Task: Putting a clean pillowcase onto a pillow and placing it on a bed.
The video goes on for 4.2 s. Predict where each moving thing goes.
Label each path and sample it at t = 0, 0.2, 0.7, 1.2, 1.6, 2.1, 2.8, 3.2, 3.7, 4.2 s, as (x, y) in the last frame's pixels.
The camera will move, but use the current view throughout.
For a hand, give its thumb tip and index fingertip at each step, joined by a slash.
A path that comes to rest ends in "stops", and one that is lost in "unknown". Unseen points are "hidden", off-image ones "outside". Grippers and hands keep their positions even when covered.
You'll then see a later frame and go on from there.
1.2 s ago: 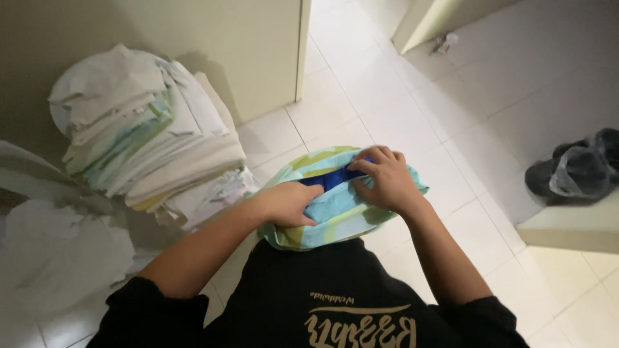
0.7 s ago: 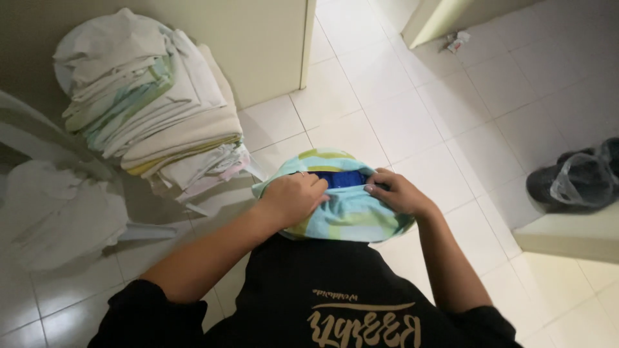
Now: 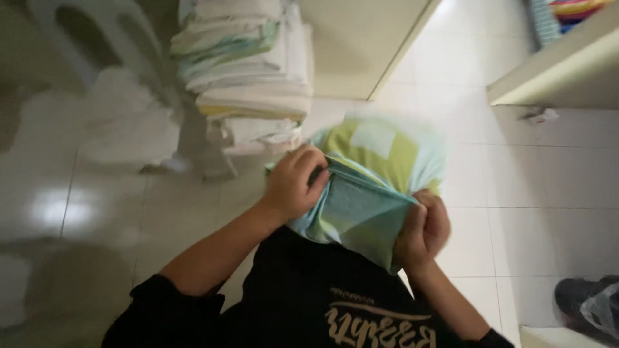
pillow in light blue and green pillowcase: (366, 184) (336, 140) (268, 120) (275, 113) (286, 119) (289, 114) (283, 108) (294, 114) (267, 64) (227, 71)
left hand: (326, 173)/(320, 168) (283, 178)/(276, 170) (240, 143)/(238, 118) (255, 126)/(260, 104) (258, 132)/(265, 106) (284, 89)/(278, 83) (244, 111)/(258, 89) (236, 141)/(234, 126) (224, 163)/(224, 150) (186, 110)/(187, 93)
right hand: (420, 204)/(412, 204) (384, 209)/(383, 212) (324, 171)/(321, 161) (377, 158)/(370, 154) (353, 156)/(355, 151) (360, 122)/(357, 130) (351, 141)/(353, 148) (393, 117)/(388, 116) (343, 62)/(366, 27) (301, 150)/(296, 107)

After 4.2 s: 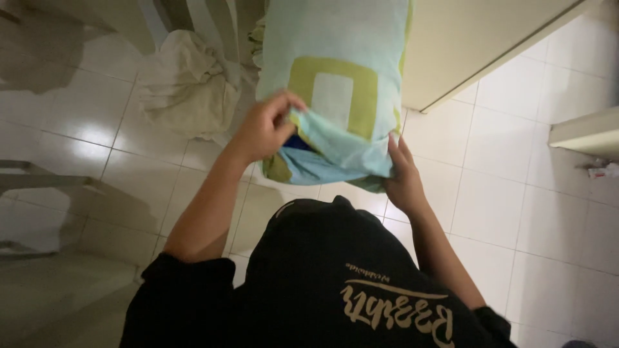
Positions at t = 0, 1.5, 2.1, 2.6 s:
pillow in light blue and green pillowcase: (334, 82) (512, 137) (486, 199) (526, 197)
left hand: (286, 117)/(293, 101) (447, 196)/(447, 193) (498, 202)/(495, 174) (531, 108)/(512, 101)
right hand: (380, 175)/(391, 132) (520, 172)/(555, 168) (471, 250)/(475, 239) (539, 254)/(542, 240)

